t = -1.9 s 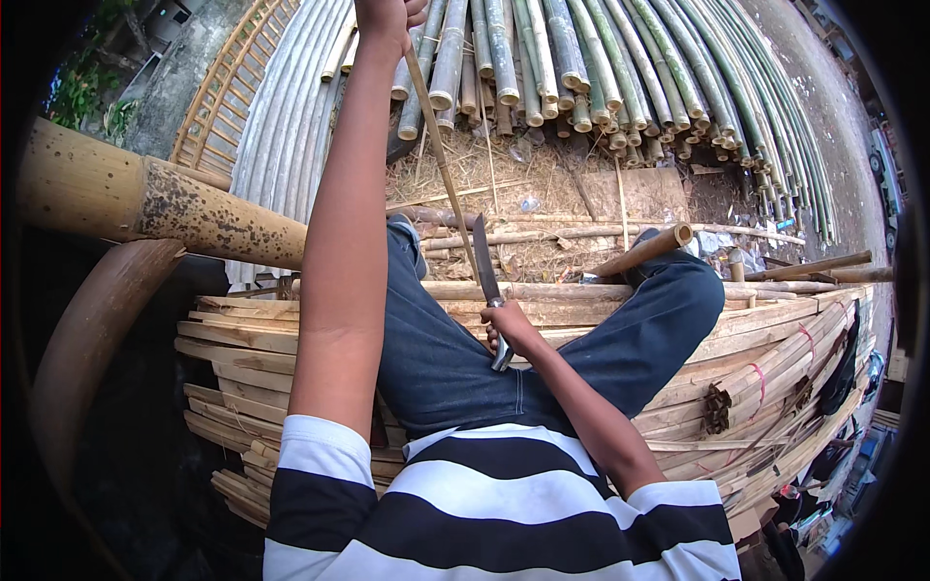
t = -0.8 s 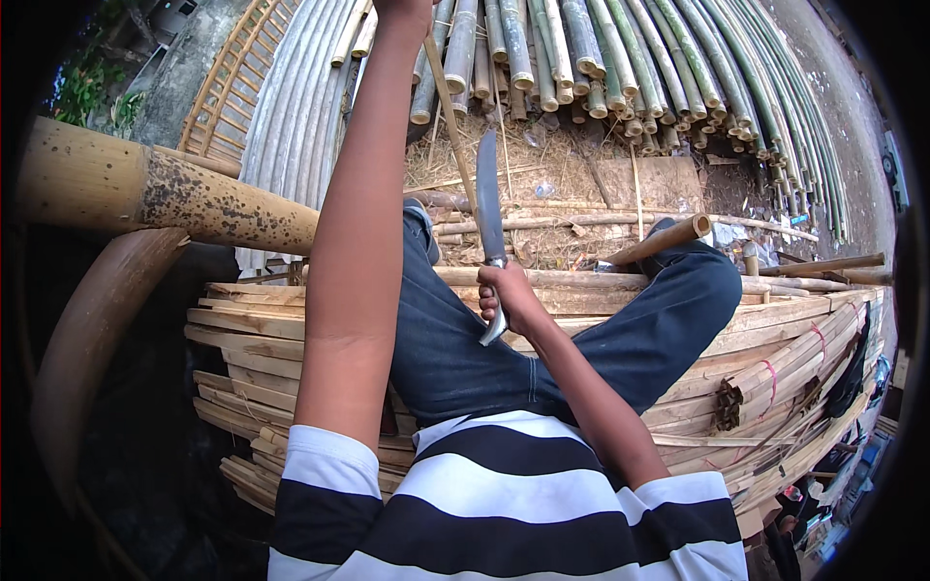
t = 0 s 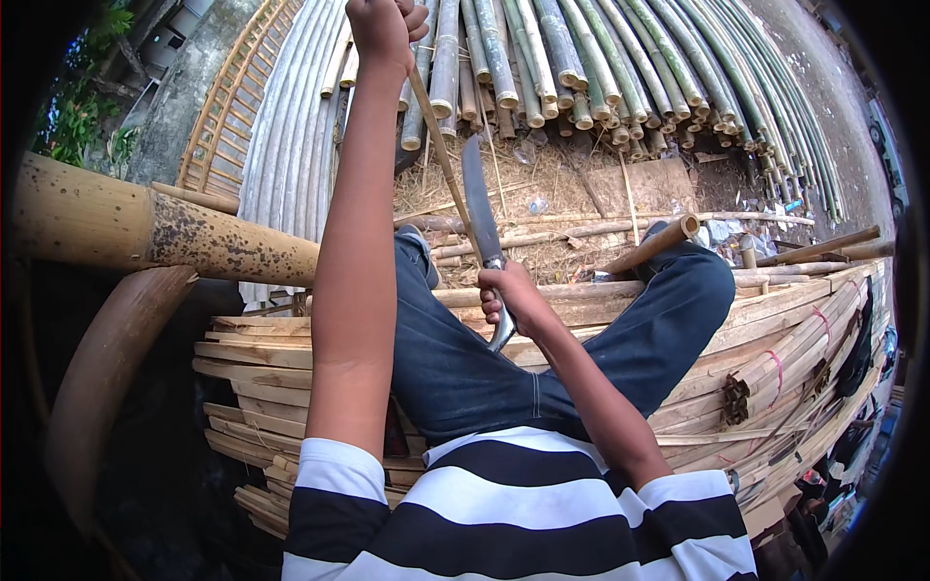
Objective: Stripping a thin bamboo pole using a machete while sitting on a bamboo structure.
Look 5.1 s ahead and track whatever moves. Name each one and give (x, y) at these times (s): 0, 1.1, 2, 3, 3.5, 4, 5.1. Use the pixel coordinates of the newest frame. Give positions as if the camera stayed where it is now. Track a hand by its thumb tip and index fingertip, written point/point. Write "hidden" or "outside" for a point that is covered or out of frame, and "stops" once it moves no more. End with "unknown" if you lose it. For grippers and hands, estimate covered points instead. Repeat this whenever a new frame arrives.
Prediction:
machete with metal handle: (484, 232) (498, 282) (460, 164) (499, 280) (501, 278) (534, 233) (499, 167)
thin bamboo strip: (437, 145) (436, 155) (431, 146) (435, 150) (436, 154) (435, 151) (490, 162)
right hand: (479, 281)/(487, 282) (494, 317)/(500, 317) (458, 235)/(471, 237) (497, 317)/(506, 320) (506, 315)/(514, 313) (579, 304)/(591, 288) (570, 215)/(583, 208)

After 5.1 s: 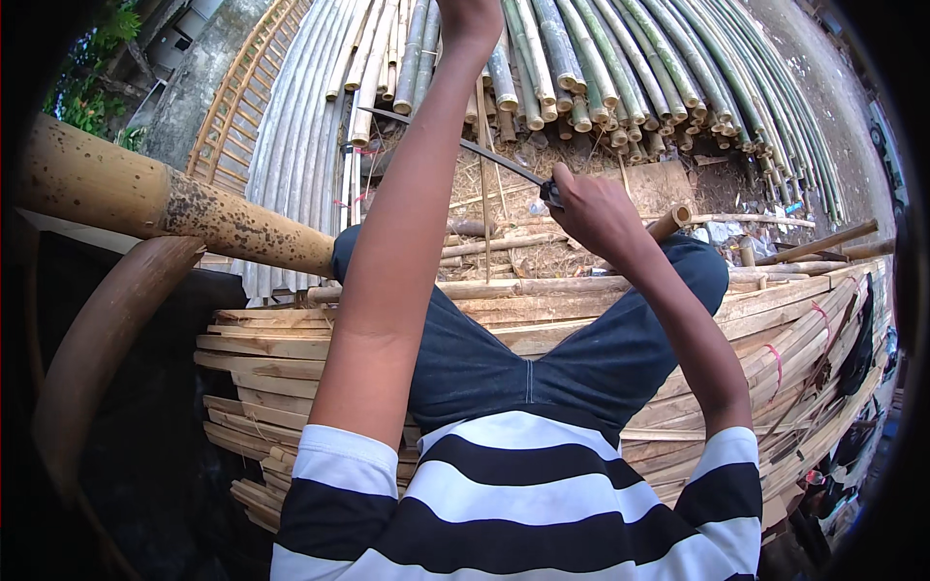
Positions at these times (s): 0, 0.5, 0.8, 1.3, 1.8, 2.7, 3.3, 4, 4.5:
machete with metal handle: (491, 157) (494, 229) (503, 242) (514, 236) (574, 221) (575, 159) (614, 46) (506, 185) (462, 233)
thin bamboo strip: (482, 153) (489, 148) (505, 162) (493, 148) (371, 168) (529, 9) (587, 60) (528, 132) (522, 144)
left hand: outside outside outside/(498, 2) outside (320, 134)/(352, 165) (531, 80)/(534, 75) (536, 261)/(536, 263) (497, 251)/(502, 267) (494, 261)/(500, 279)
right hand: (559, 201)/(571, 195) (533, 247)/(541, 243) (530, 268)/(537, 264) (552, 273)/(558, 260) (564, 250)/(571, 255) (545, 215)/(555, 210) (569, 89)/(579, 90) (550, 229)/(559, 217) (530, 253)/(537, 250)

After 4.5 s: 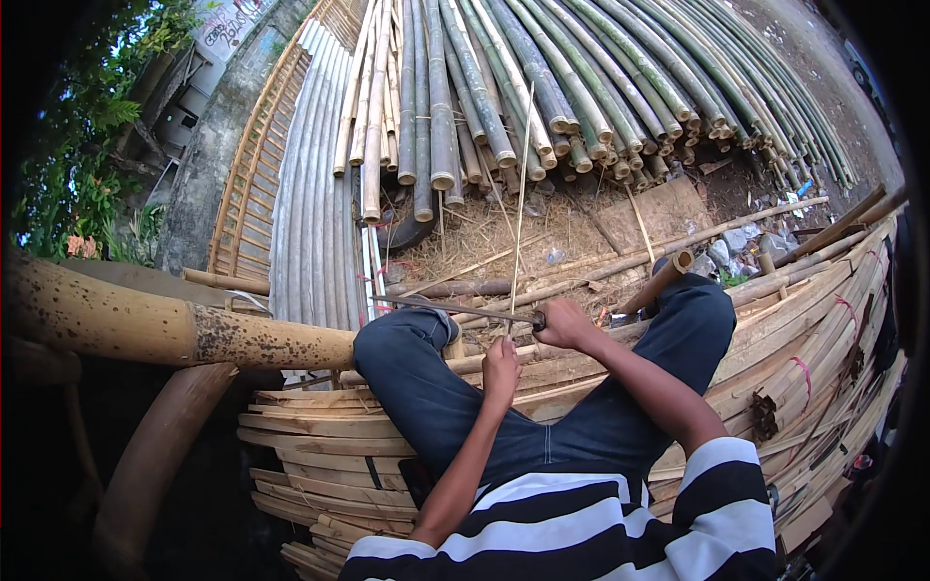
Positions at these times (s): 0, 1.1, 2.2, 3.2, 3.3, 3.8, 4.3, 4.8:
machete with metal handle: (477, 311) (456, 301) (506, 247) (482, 295) (520, 243) (483, 285) (456, 316) (504, 253)
thin bamboo strip: (520, 218) (509, 235) (514, 250) (505, 251) (502, 256) (509, 233) (489, 253) (510, 240)
left hand: (508, 337)/(515, 353) (511, 341)/(514, 355) (510, 362)/(511, 387) (512, 374)/(514, 400) (512, 383)/(513, 412) (514, 364)/(514, 388) (505, 346)/(506, 369) (514, 345)/(512, 369)
right hand: (544, 322)/(551, 317) (533, 326)/(541, 321) (549, 301)/(558, 300) (547, 312)/(550, 309) (567, 289)/(572, 287) (545, 313)/(548, 309) (533, 334)/(538, 324) (553, 303)/(562, 300)

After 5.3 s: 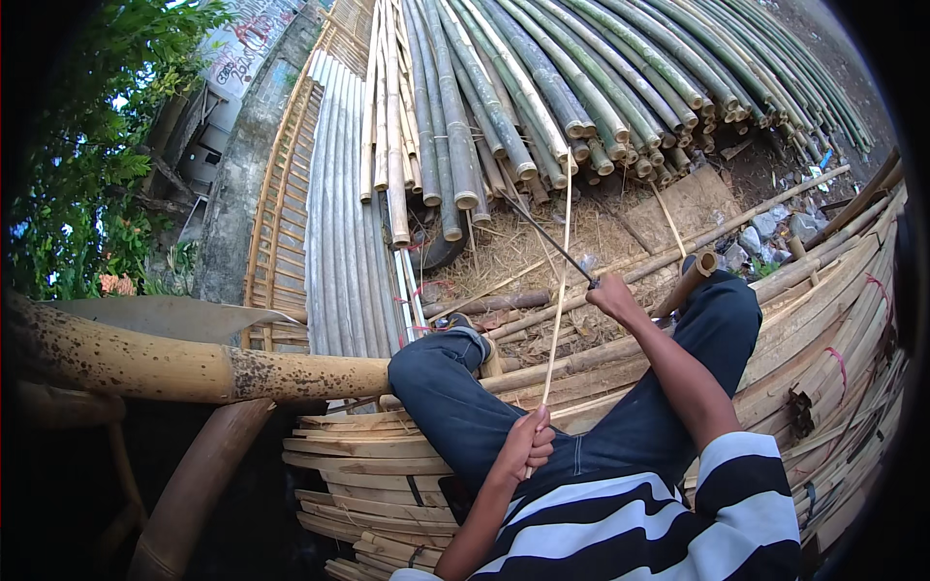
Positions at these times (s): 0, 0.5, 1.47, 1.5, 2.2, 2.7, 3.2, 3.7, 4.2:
machete with metal handle: (559, 248) (533, 265) (487, 324) (488, 324) (476, 320) (495, 284) (597, 218) (533, 237) (532, 232)
thin bamboo strip: (562, 283) (505, 269) (502, 252) (501, 259) (505, 267) (515, 255) (521, 277) (540, 222) (560, 186)
left hand: (539, 402)/(538, 426) (526, 404)/(528, 432) (500, 368)/(502, 388) (500, 365)/(501, 385) (522, 357)/(523, 380) (529, 360)/(531, 384) (520, 385)/(520, 406) (546, 362)/(550, 381) (537, 356)/(546, 367)
right hand: (589, 298)/(596, 299) (572, 301)/(576, 301) (561, 331)/(562, 323) (562, 331)/(564, 323) (555, 335)/(558, 328) (562, 318)/(566, 311) (609, 272)/(614, 279) (550, 302)/(551, 301) (554, 300)/(557, 295)

